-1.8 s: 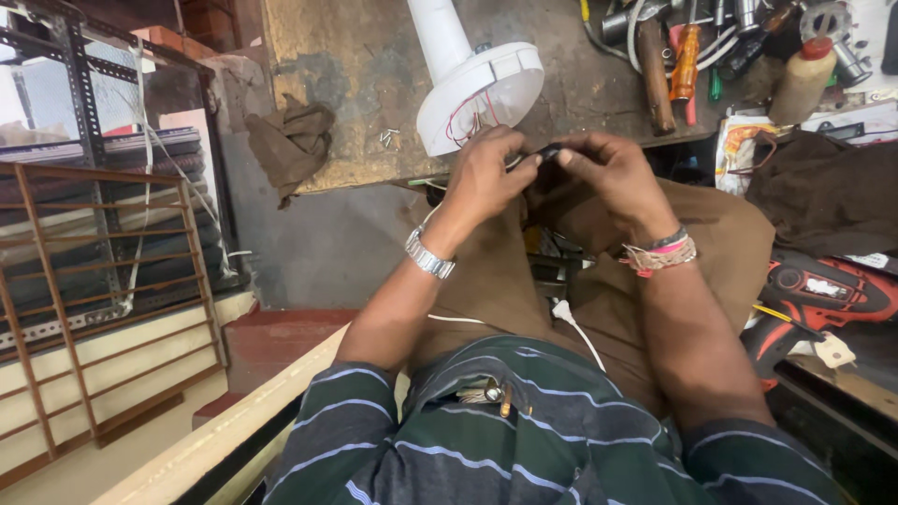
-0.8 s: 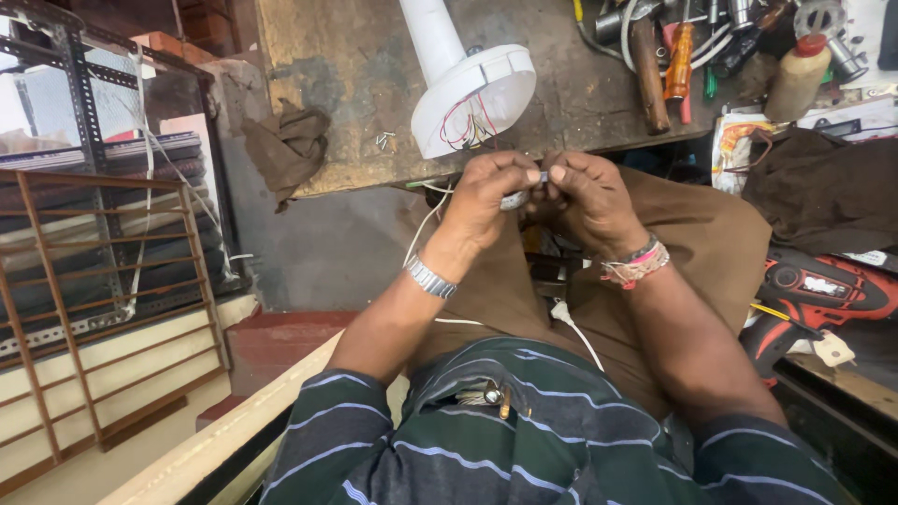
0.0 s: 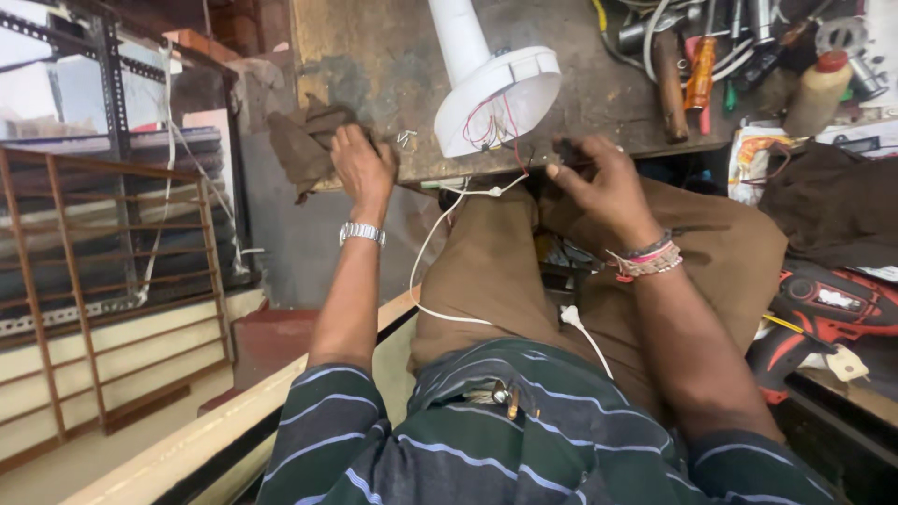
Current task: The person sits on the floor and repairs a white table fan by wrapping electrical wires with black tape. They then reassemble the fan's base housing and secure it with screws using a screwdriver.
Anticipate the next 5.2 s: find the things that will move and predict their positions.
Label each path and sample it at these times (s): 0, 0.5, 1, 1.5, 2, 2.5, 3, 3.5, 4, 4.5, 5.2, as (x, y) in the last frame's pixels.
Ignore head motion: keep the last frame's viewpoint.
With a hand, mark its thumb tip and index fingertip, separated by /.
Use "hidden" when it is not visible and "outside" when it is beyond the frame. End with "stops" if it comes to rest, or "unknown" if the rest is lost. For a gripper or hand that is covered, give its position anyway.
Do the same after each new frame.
roll of black tape: (425, 179) (370, 153) stops
strip of black tape: (558, 149) (553, 142) (549, 146) (532, 160) (538, 183) (549, 125) (499, 129) (502, 118) (504, 116) (505, 119) (512, 125)
white power cord with plug: (452, 206) (475, 182) (456, 203) (452, 203) (452, 201) (448, 203) (431, 221) (424, 222) (423, 224) (426, 213) (475, 190)
left hand: (380, 144)/(363, 133) (456, 175)/(449, 175) (523, 175)/(526, 177) (526, 171)/(528, 172) (528, 192)/(522, 189) (525, 178)/(504, 160) (478, 162)/(492, 164) (489, 164)/(498, 176) (496, 162)/(493, 170) (497, 132)/(499, 133) (497, 126)/(495, 118)
right hand: (554, 170)/(560, 142) (558, 191)/(554, 124) (560, 196)/(548, 127) (545, 207)/(533, 141) (549, 187)/(555, 181) (555, 150)/(558, 132) (496, 156)/(507, 124) (493, 147)/(512, 119) (496, 142)/(516, 117) (504, 141)/(522, 118) (514, 141)/(529, 108)

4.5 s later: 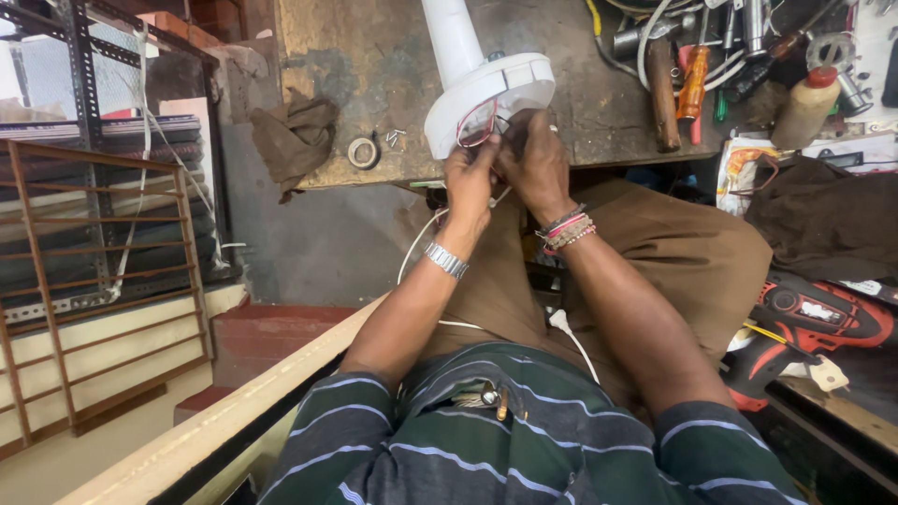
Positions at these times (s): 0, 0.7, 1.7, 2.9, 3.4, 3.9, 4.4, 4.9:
strip of black tape: (502, 123) (509, 130) hidden (508, 144) hidden hidden hidden (512, 131)
white power cord with plug: (431, 222) (483, 197) (494, 191) (481, 204) stops
left hand: (494, 136)/(496, 137) (494, 130)/(492, 122) stops
right hand: (501, 145)/(520, 124) (511, 145)/(527, 113) (513, 143)/(507, 129) (515, 151)/(525, 143) (511, 142)/(526, 135) (513, 143)/(533, 114) (509, 137)/(530, 117) (515, 152)/(511, 137)

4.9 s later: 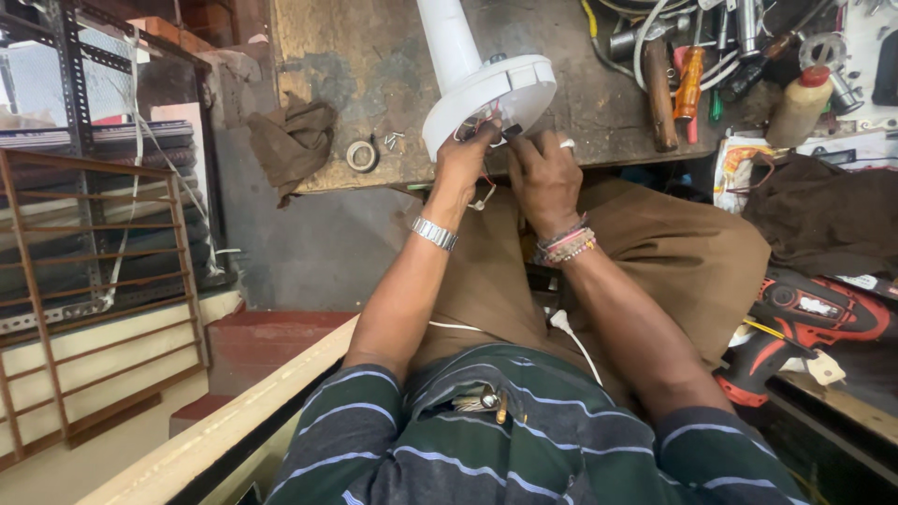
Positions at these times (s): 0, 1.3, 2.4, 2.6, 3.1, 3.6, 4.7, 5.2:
white power cord with plug: (478, 205) (478, 208) (477, 208) (476, 206) (476, 206) (476, 206) (431, 229) (483, 211)
left hand: (497, 125)/(493, 117) (502, 129)/(492, 112) (501, 129)/(493, 111) (500, 126)/(494, 108) (499, 126)/(491, 109) (498, 126)/(492, 112) (511, 187)/(491, 164) (485, 215)/(481, 209)
right hand: (514, 153)/(511, 138) (517, 136)/(520, 138) (506, 140)/(503, 143) (507, 153)/(512, 140) (509, 141)/(509, 140) (518, 137)/(514, 145) (521, 169)/(531, 168) (537, 204)/(542, 189)

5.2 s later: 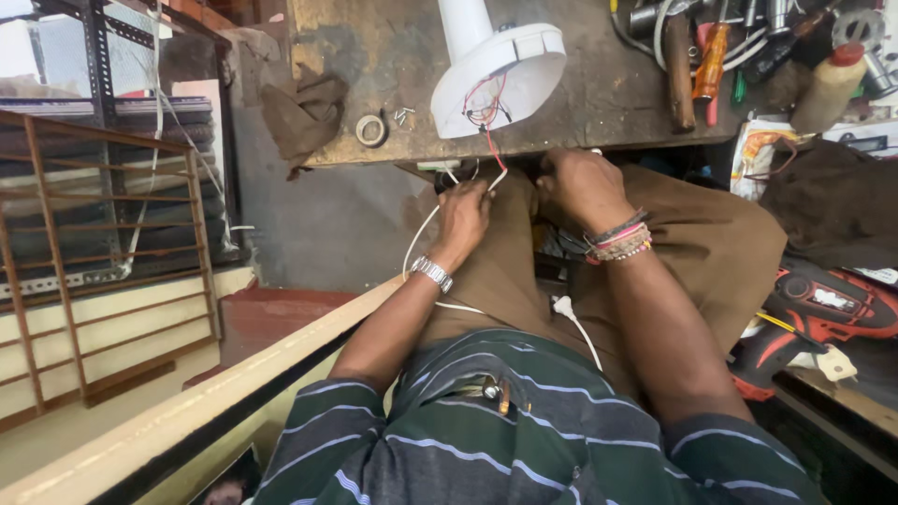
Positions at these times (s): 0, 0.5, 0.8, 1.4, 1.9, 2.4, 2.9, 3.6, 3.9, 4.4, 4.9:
white table fan: (491, 63) (491, 63) (485, 61) (483, 66) (482, 47) (485, 43) (484, 40) (489, 39) stops
white power cord with plug: (488, 191) (498, 177) (502, 188) (497, 185) (467, 143) (473, 139) (465, 137) (468, 135) (471, 136) stops
left hand: (490, 195)/(487, 189) (500, 179)/(503, 174) (506, 194)/(509, 192) (494, 197)/(496, 175) (469, 150)/(454, 146) (477, 148)/(471, 148) (468, 140)/(464, 141) (468, 136)/(460, 144) (471, 143)/(467, 140) stops
right hand: (543, 184)/(549, 168) (546, 149)/(562, 124) (535, 106)/(552, 46) (533, 69)/(534, 65) (537, 49)/(536, 51) (538, 45)/(533, 50) (538, 40)/(533, 41) (542, 35)/(539, 40) (549, 30)/(541, 36) stops

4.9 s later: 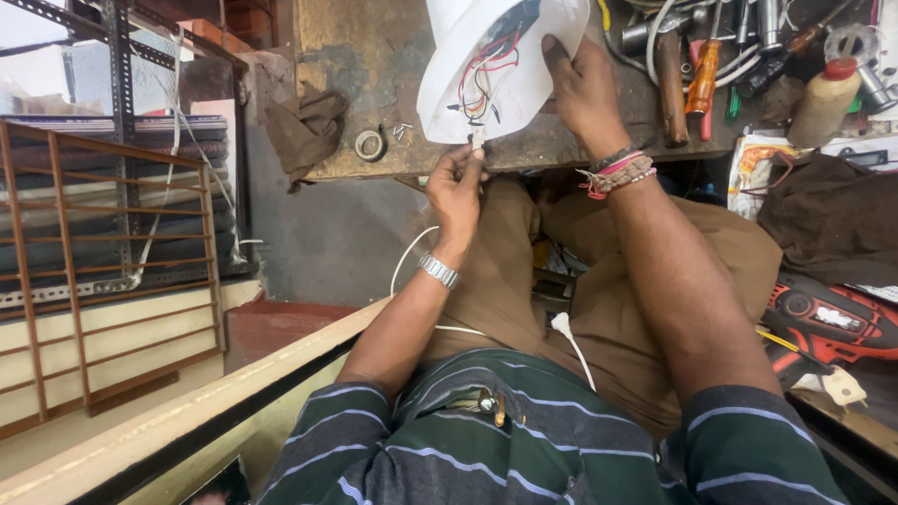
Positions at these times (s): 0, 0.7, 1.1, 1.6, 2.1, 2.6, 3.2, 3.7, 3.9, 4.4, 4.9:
white table fan: (494, 46) (497, 46) (496, 48) (496, 49) (500, 48) (500, 48) (502, 51) (500, 53) (504, 65) (513, 77) (514, 74)
white power cord with plug: (477, 144) (480, 149) (471, 146) (473, 147) (475, 146) (476, 145) (483, 148) (469, 194) (415, 248) stops
left hand: (478, 154)/(475, 148) (480, 161)/(478, 157) (471, 151)/(470, 152) (473, 147)/(469, 156) (475, 146)/(472, 158) (478, 152)/(474, 151) (485, 148)/(460, 128) (488, 154)/(465, 116) (491, 155)/(468, 119) (499, 153)/(459, 121) (500, 163)/(430, 113)
right hand: (549, 38)/(543, 43) (552, 38)/(547, 40) (554, 38)/(545, 42) (552, 38)/(546, 39) (555, 39)/(546, 42) (557, 37)/(556, 36) (556, 42)/(555, 39) (548, 53)/(549, 54) (558, 90)/(580, 63) (616, 101)/(633, 72) (616, 101)/(635, 69)

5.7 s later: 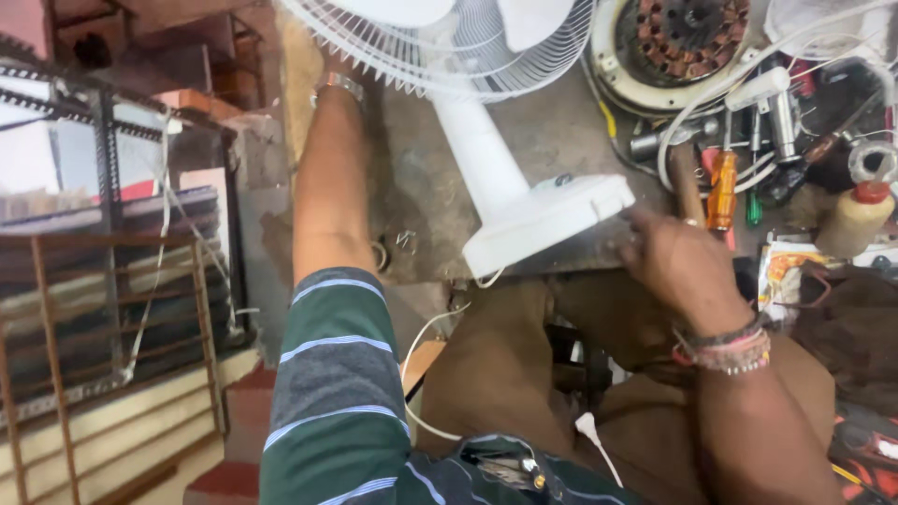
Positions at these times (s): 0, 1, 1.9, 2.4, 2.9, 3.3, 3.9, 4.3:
white table fan: (498, 175) (482, 174) (537, 142) (548, 157) stops
white plastic base cover plate: hidden hidden (355, 4) (360, 91) (507, 313) (620, 298) (589, 265) (586, 262)
left hand: (359, 11)/(358, 13) (343, 3)/outside (325, 12)/outside (322, 119)/(314, 101) (418, 296)/(422, 282) (514, 293)/(509, 274) (522, 286)/(484, 225) (526, 279)/(500, 221)
right hand: (619, 245)/(632, 218) (619, 235)/(618, 207) (641, 204)/(664, 200) (668, 170)/(685, 155) (639, 321)/(629, 262) (706, 329)/(686, 309) (641, 270)/(650, 264) (642, 265)/(645, 258)

